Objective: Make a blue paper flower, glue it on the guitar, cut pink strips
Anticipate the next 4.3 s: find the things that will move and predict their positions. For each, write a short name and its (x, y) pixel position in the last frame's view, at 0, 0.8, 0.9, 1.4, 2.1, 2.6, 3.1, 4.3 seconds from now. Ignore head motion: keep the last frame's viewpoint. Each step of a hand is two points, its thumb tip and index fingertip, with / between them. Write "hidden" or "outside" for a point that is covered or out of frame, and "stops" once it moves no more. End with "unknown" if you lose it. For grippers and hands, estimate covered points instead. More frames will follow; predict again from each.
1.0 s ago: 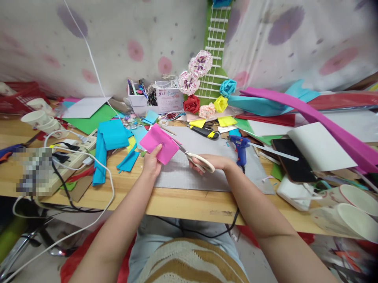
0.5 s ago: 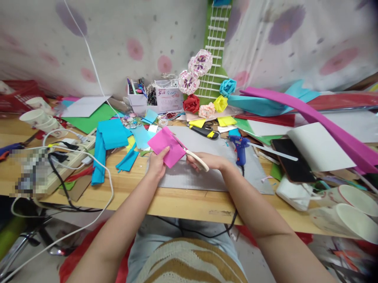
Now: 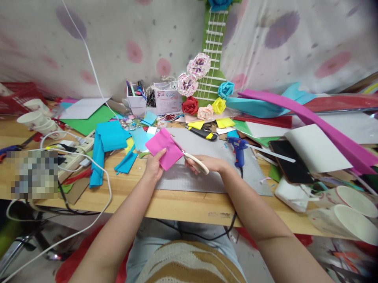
left hand: (167, 148)/(163, 144) (165, 148)/(160, 145) (166, 148)/(161, 145) (165, 148)/(161, 145) (166, 148)/(161, 146) (169, 149)/(164, 146) (175, 152)/(170, 149) (175, 151)/(171, 148)

